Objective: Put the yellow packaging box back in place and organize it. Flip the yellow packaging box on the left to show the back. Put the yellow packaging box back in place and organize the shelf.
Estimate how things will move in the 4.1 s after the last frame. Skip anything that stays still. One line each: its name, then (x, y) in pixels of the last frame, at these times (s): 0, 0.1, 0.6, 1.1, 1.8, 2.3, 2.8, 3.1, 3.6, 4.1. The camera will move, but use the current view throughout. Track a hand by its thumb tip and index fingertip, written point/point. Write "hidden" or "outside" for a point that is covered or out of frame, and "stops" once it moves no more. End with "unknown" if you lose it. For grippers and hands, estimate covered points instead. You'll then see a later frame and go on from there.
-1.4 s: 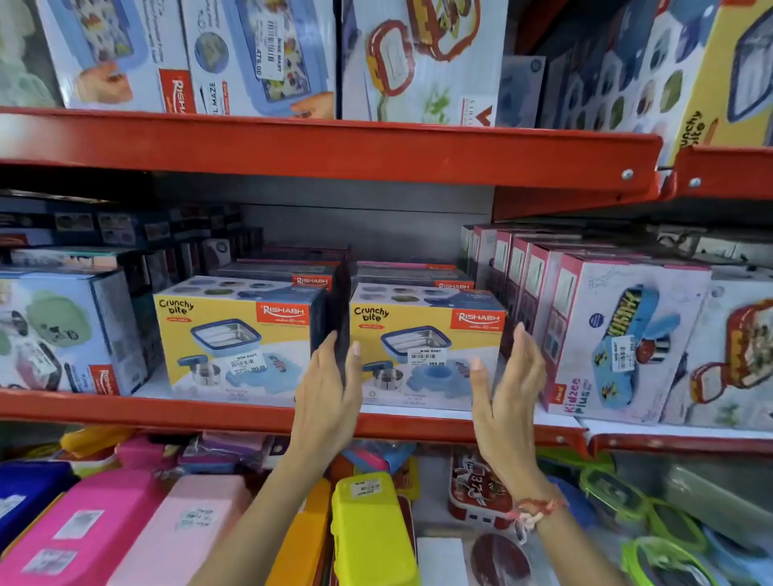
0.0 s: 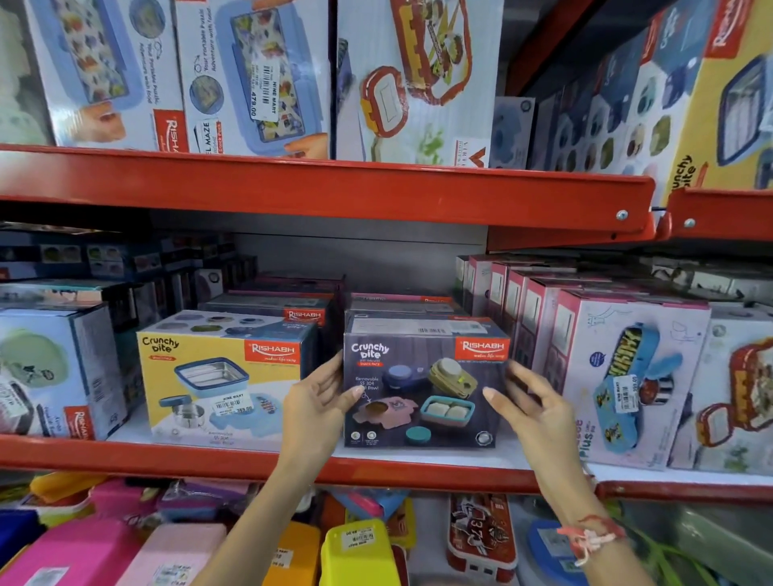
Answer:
yellow and purple Crunchy Bite box: (227, 382) (227, 382) (227, 382) (227, 382) (209, 356) (245, 373) (223, 380) (210, 386) stops
left hand: (358, 395)/(344, 352) (357, 399)/(345, 358) (280, 390)/(287, 359) (87, 355)/(169, 365) (62, 315)/(106, 340) (155, 388)/(157, 343) (96, 372)/(139, 353) (53, 386)/(132, 364) (96, 393)/(123, 366) (319, 399)/(324, 367)
right hand: (487, 398)/(503, 363) (484, 406)/(499, 372) (403, 380)/(404, 352) (293, 363)/(275, 380) (301, 308)/(284, 316) (292, 379)/(308, 337) (283, 388)/(304, 355) (276, 410)/(284, 369) (315, 407)/(316, 373) (484, 401)/(497, 372)

